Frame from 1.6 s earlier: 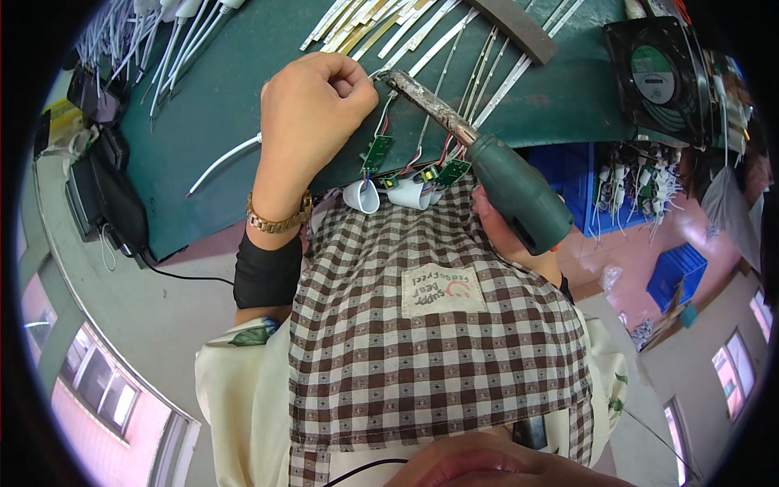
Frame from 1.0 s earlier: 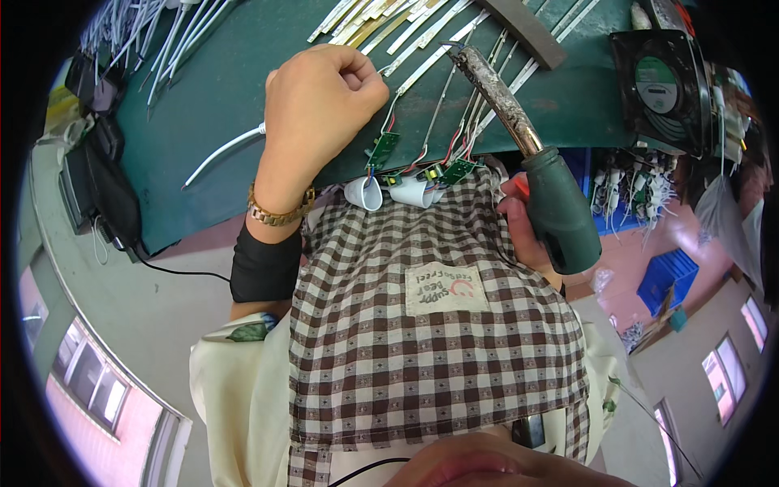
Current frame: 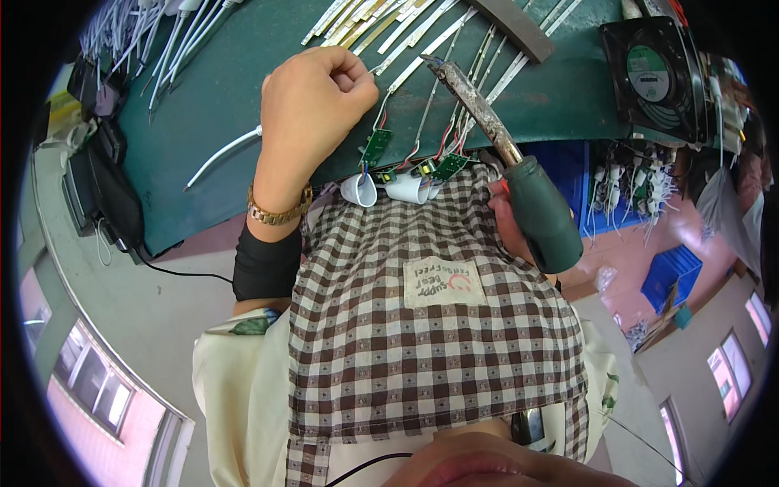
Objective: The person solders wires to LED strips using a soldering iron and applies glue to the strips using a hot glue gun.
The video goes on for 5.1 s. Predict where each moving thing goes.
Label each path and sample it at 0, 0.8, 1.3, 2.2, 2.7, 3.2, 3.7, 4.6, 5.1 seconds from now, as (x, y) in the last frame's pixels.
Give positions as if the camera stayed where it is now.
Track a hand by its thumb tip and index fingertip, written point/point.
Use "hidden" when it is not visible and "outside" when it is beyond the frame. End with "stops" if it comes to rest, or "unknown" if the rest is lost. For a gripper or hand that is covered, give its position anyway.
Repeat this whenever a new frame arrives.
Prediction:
green-handled soldering iron: (523, 174) (516, 177) (487, 155) (504, 161) (517, 162) (519, 163) (501, 160) (513, 165) (494, 156)
right hand: (506, 197)/(506, 178) (500, 196)/(500, 175) (474, 206)/(478, 179) (481, 209)/(487, 185) (498, 201)/(500, 175) (487, 201)/(495, 173) (474, 210)/(479, 182) (480, 207)/(486, 184) (476, 200)/(478, 183)

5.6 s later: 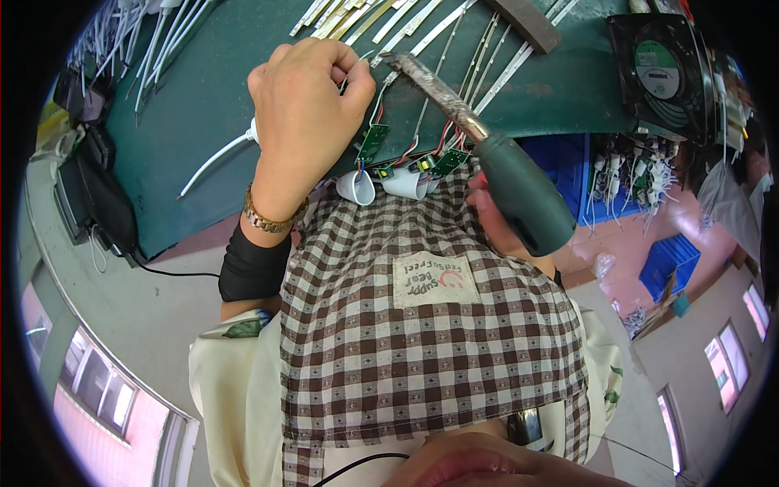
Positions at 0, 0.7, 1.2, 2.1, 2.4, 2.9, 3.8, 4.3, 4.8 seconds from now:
green-handled soldering iron: (495, 151) (516, 156) (519, 158) (527, 161) (524, 160) (489, 154) (482, 156) (488, 153) (513, 156)
right hand: (478, 203)/(478, 175) (486, 195)/(489, 170) (507, 190)/(512, 162) (498, 192)/(501, 167) (486, 196)/(495, 171) (473, 204)/(476, 177) (468, 210)/(480, 182) (476, 205)/(484, 178) (492, 193)/(492, 169)

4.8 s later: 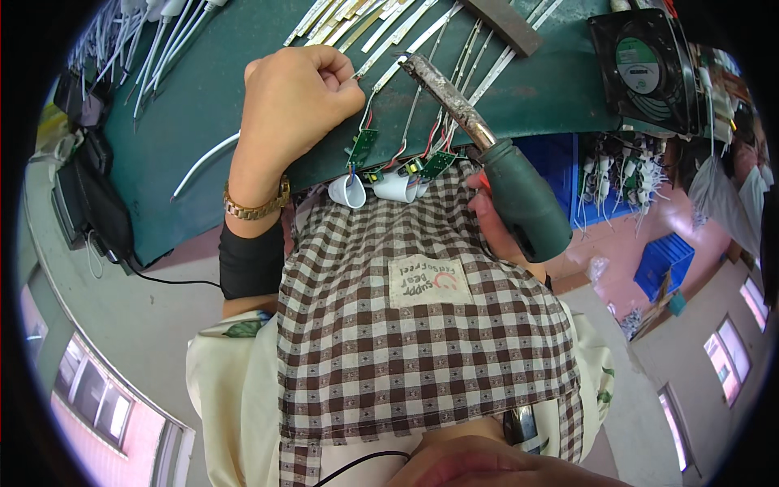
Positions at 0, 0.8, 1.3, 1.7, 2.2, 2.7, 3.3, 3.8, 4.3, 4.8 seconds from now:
green-handled soldering iron: (500, 158) (507, 160) (503, 160) (513, 159) (502, 163) (501, 164) (487, 157) (471, 152) (492, 155) (497, 159)
right hand: (481, 196)/(480, 172) (473, 203)/(478, 175) (478, 197)/(480, 171) (482, 195)/(484, 169) (480, 199)/(478, 179) (480, 200)/(477, 179) (467, 197)/(467, 175) (460, 191)/(463, 170) (466, 199)/(467, 171) (480, 193)/(480, 163)

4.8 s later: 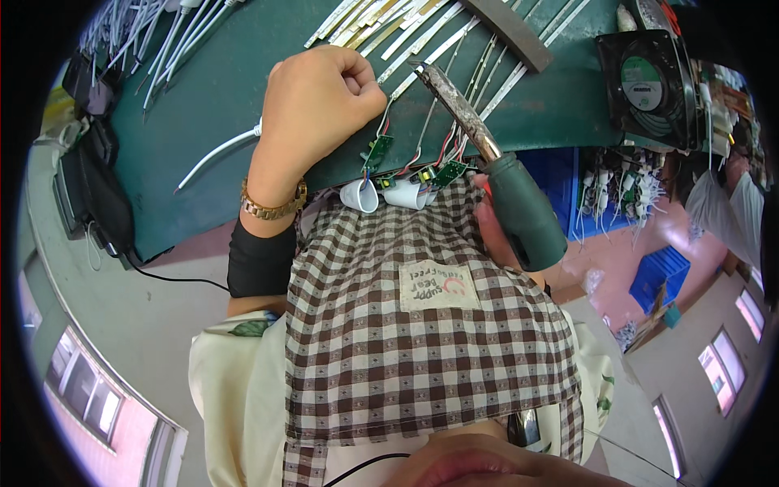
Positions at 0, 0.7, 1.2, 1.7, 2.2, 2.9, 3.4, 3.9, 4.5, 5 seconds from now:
green-handled soldering iron: (504, 170) (550, 175) (538, 180) (516, 177) (512, 185) (512, 178) (510, 174) (515, 174) (508, 168) (516, 163)
white socket with cable and circuit board: (256, 130) (248, 129) (239, 147) stops
white socket with cable and circuit board: hidden hidden hidden (180, 91) (194, 84) (246, 96) (268, 93) (270, 96) (265, 99) (264, 102)
left hand: (364, 91)/(356, 88) (358, 87)/(352, 83) outside (274, 26)/(254, 14) (294, 16)/(298, 5) (383, 54)/(375, 51) (389, 61)/(380, 59) stops
right hand: (485, 203)/(487, 174) (501, 207)/(517, 176) (499, 211)/(509, 179) (483, 209)/(485, 185) (481, 213)/(489, 186) (486, 205)/(491, 182) (481, 200)/(489, 175) (482, 209)/(487, 180) stops

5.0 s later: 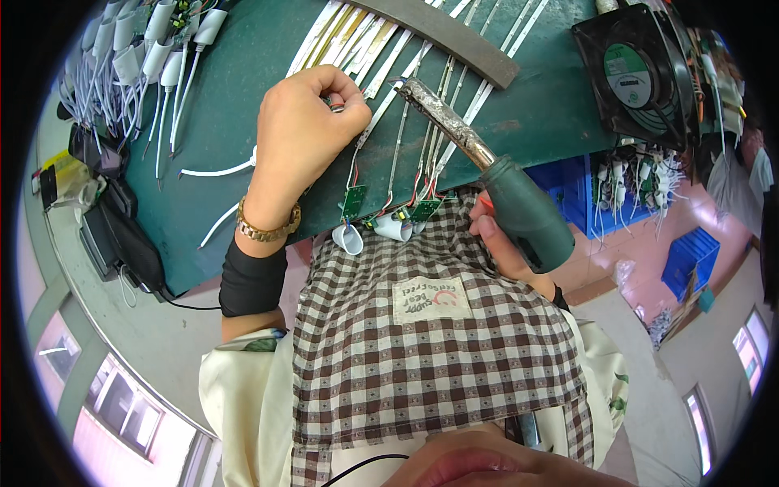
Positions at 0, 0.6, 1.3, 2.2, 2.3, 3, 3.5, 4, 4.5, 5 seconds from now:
green-handled soldering iron: (502, 175) (481, 172) (504, 178) (511, 183) (512, 183) (497, 176) (494, 169) (481, 162) (517, 173) (520, 178)
right hand: (474, 224)/(477, 196) (465, 227)/(467, 201) (475, 225)/(481, 189) (482, 229)/(487, 197) (484, 231)/(488, 197) (477, 219)/(479, 195) (470, 217)/(474, 195) (469, 214)/(473, 193) (491, 212)/(499, 184) (490, 218)/(498, 198)

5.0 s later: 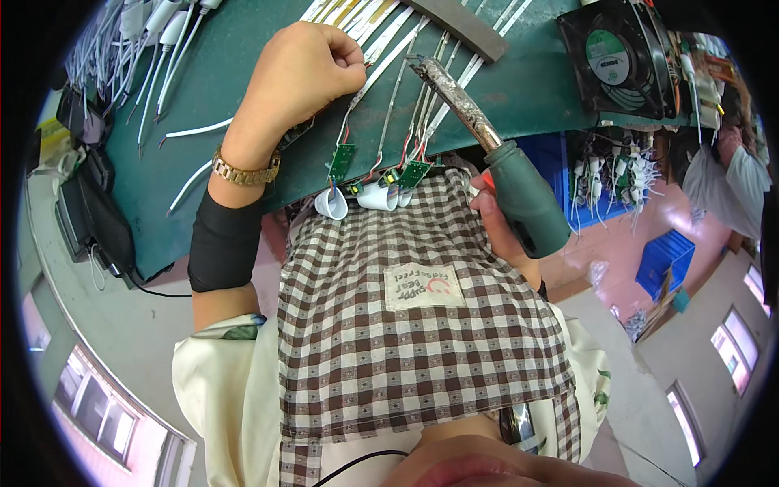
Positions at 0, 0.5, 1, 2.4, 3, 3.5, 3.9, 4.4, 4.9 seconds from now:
green-handled soldering iron: (505, 159) (505, 164) (497, 163) (481, 137) (491, 141) (517, 147) (516, 149) (542, 157) (534, 159)
white socket with cable and circuit board: (207, 166) (207, 166) (207, 166) (207, 166) (207, 166) (207, 166) (207, 166) (207, 166) (285, 202)
white socket with cable and circuit board: (228, 123) (207, 134) (210, 130) (263, 117) (263, 118) (259, 116) (258, 113) (257, 115) (289, 144)
left hand: (354, 71)/(342, 67) (346, 80)/(351, 61) (346, 63)/(356, 46) (367, 76)/(364, 74) (362, 73)/(360, 70) (363, 67)/(361, 71) (357, 67)/(354, 67) (354, 69)/(352, 64) (307, 154)/(303, 99)
right hand: (474, 199)/(484, 178) (480, 203)/(484, 177) (470, 205)/(478, 183) (457, 202)/(464, 183) (467, 198)/(472, 169) (473, 206)/(483, 165) (472, 206)/(479, 173) (496, 205)/(507, 166) (494, 206)/(505, 168)

